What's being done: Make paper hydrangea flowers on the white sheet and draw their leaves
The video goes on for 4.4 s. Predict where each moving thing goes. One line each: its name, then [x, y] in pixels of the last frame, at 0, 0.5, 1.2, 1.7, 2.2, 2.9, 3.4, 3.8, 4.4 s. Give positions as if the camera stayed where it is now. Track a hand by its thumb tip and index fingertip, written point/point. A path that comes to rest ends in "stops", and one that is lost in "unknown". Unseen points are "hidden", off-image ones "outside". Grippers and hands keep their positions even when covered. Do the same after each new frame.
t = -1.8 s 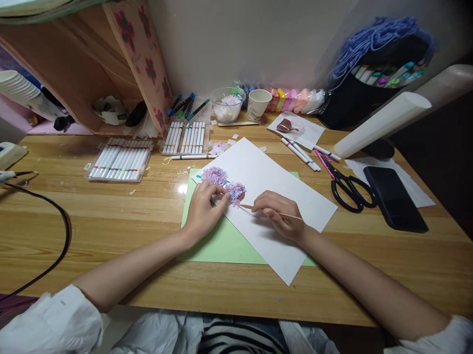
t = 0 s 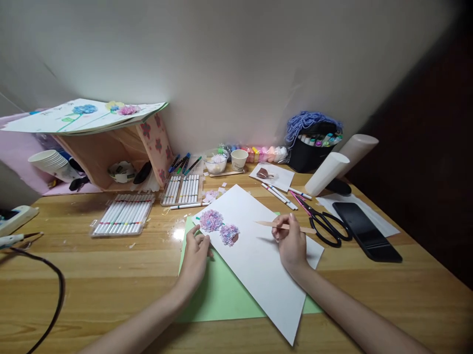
white sheet with paper hydrangeas: [256, 252] [267, 244] [272, 238] [276, 249] [274, 248] [270, 245] stops
wooden sculpting tool: [285, 227] [308, 205] [308, 208] [306, 206] [310, 204] [270, 227] [267, 232] [266, 233] [261, 234]
small pastel paper petal: hidden hidden hidden hidden [243, 226] [251, 233] [248, 239] [247, 236] [246, 235]
left hand: [208, 233]/[201, 225] [219, 214]/[212, 192] [217, 184]/[218, 186] [217, 178]/[216, 180] [244, 222]/[241, 226] [249, 233]/[245, 230] [245, 244]/[242, 241] [242, 240]/[242, 241] [241, 243]/[242, 240]
right hand: [292, 213]/[281, 225] [297, 198]/[291, 200] [292, 201]/[296, 207] [289, 201]/[294, 206] [294, 201]/[298, 203] [255, 234]/[258, 233] [254, 242]/[260, 239] [255, 243]/[258, 241] [254, 241]/[254, 245]

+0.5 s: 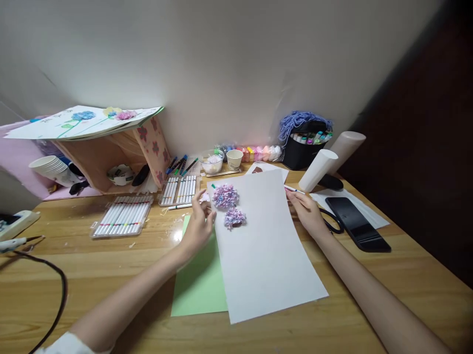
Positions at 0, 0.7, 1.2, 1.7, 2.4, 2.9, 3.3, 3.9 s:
white sheet with paper hydrangeas: [260, 239] [267, 235] [271, 244] [268, 244] [263, 240] stops
wooden sculpting tool: [299, 201] [300, 204] [298, 202] [302, 200] [263, 223] [261, 228] [260, 229] [255, 230]
small pastel paper petal: hidden hidden hidden [238, 223] [245, 229] [243, 236] [242, 233] [241, 232]
left hand: [214, 212]/[207, 191] [213, 184]/[214, 186] [214, 178]/[212, 180] [238, 219]/[236, 223] [244, 229]/[240, 227] [240, 240]/[237, 238] stops
right hand: [289, 194]/[283, 197] [285, 198]/[289, 204] [282, 198]/[287, 203] [287, 198]/[291, 200] [250, 231]/[252, 229] [249, 238]/[255, 235] [250, 239]/[253, 236] [249, 237]/[249, 241]

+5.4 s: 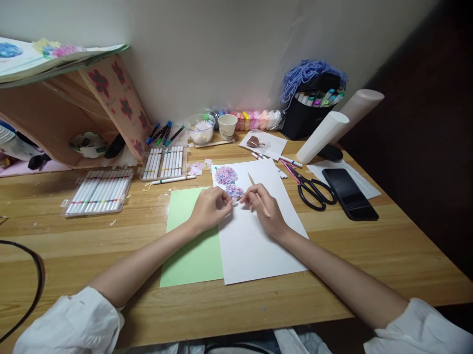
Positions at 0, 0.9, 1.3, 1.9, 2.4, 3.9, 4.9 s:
wooden sculpting tool: [257, 192] [258, 208] [255, 207] [258, 196] [255, 201] [266, 197] [264, 202]
left hand: [230, 202]/[228, 205] [228, 201]/[226, 205] [227, 198]/[224, 203] [222, 196]/[222, 203] [222, 196]/[222, 203] [204, 163]/[205, 166] [229, 203]/[230, 200]
right hand: [250, 194]/[246, 197] [255, 198]/[251, 215] [251, 198]/[249, 214] [258, 182]/[253, 203] [252, 188]/[251, 209] [268, 182]/[260, 207] [260, 190]/[256, 211]

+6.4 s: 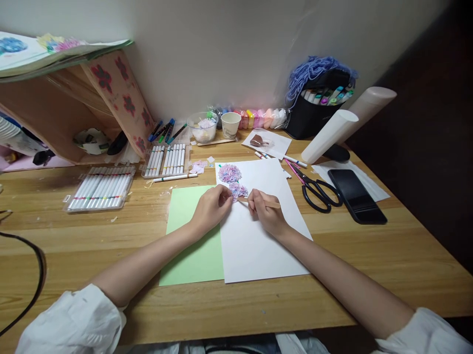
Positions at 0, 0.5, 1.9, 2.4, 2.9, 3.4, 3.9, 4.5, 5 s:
wooden sculpting tool: [260, 202] [261, 203] [265, 201] [266, 201] [266, 202] [266, 202] [261, 194] [263, 196] [271, 200]
small lilac paper petal: hidden hidden hidden hidden hidden [201, 162] [242, 189] [243, 193] [244, 199]
left hand: [230, 198]/[231, 198] [230, 198]/[230, 197] [198, 173]/[197, 176] [197, 170]/[196, 174] [196, 159]/[195, 164] [201, 159]/[199, 162] [242, 191]/[240, 193] [247, 197]/[241, 191] [241, 204]/[239, 200]
right hand: [254, 190]/[254, 211] [257, 190]/[256, 212] [265, 187]/[258, 210] [264, 188]/[257, 211] [263, 187]/[257, 210] [264, 188]/[257, 211] [249, 191]/[248, 191] [248, 196]/[252, 195] [262, 191]/[257, 201]

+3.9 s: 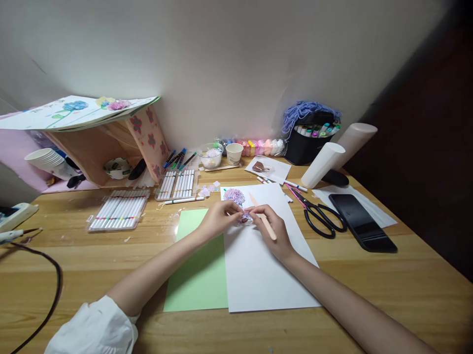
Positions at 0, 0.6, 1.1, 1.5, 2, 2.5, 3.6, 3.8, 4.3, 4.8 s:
wooden sculpting tool: [263, 217] [265, 220] [272, 224] [272, 228] [268, 227] [267, 222] [273, 222] [273, 221] [273, 222] [279, 219]
small lilac paper petal: [245, 212] [247, 216] [248, 222] [244, 221] [245, 220] [244, 220] hidden hidden hidden hidden
small lilac paper petal: hidden hidden hidden hidden hidden hidden hidden hidden [216, 183] [250, 216]
left hand: [246, 214]/[244, 216] [251, 220]/[245, 214] [245, 227]/[243, 223] [243, 222]/[242, 215] [243, 222]/[243, 215] [231, 216]/[234, 214] [202, 184]/[202, 186] [203, 186]/[202, 188] [215, 178]/[213, 180] [248, 218]/[248, 215]
right hand: [252, 215]/[251, 215] [251, 219]/[255, 218] [264, 215]/[259, 224] [271, 213]/[262, 231] [267, 212]/[260, 229] [262, 208]/[259, 225] [270, 207]/[267, 224] [270, 206]/[266, 223] [270, 208]/[266, 224] [278, 204]/[274, 220]

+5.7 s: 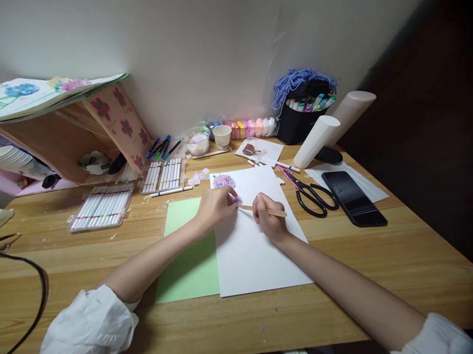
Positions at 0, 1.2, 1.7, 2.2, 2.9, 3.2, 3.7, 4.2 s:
left hand: [234, 204]/[237, 200] [227, 225]/[220, 235] [227, 225]/[221, 234] [196, 177]/[195, 181] [201, 178]/[201, 178] [202, 176]/[201, 178] [201, 174]/[201, 179] [205, 177]/[203, 180]

